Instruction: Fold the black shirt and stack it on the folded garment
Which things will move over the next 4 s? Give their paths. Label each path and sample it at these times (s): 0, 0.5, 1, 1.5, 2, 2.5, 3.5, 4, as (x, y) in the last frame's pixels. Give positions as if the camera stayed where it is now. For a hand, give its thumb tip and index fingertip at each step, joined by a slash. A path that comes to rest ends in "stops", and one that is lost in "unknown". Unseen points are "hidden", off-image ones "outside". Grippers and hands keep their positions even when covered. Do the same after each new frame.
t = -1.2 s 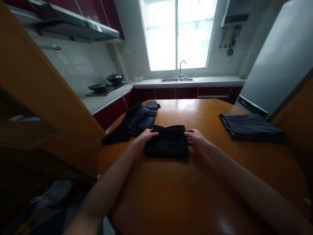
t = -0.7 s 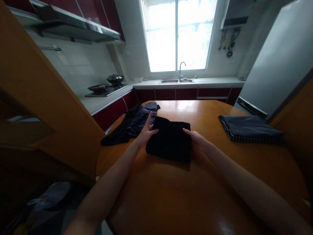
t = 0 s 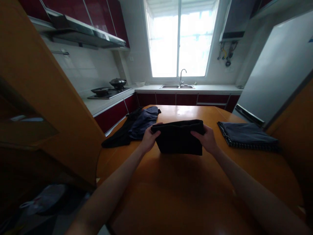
folded black shirt: (179, 137) (217, 137) (268, 134) (249, 129) (248, 132) (251, 132) (247, 132) (245, 134)
left hand: (161, 132)/(161, 123) (196, 128)/(193, 122) (249, 125)/(247, 119) (235, 116)/(231, 117) (231, 117)/(226, 116) (234, 129)/(234, 122) (228, 122)/(229, 118) (241, 126)/(235, 120)
right hand: (191, 132)/(193, 128) (238, 132)/(240, 128) (295, 129)/(296, 127) (258, 117)/(260, 119) (255, 119)/(256, 123) (260, 126)/(264, 127) (255, 122)/(258, 122) (244, 120)/(241, 120)

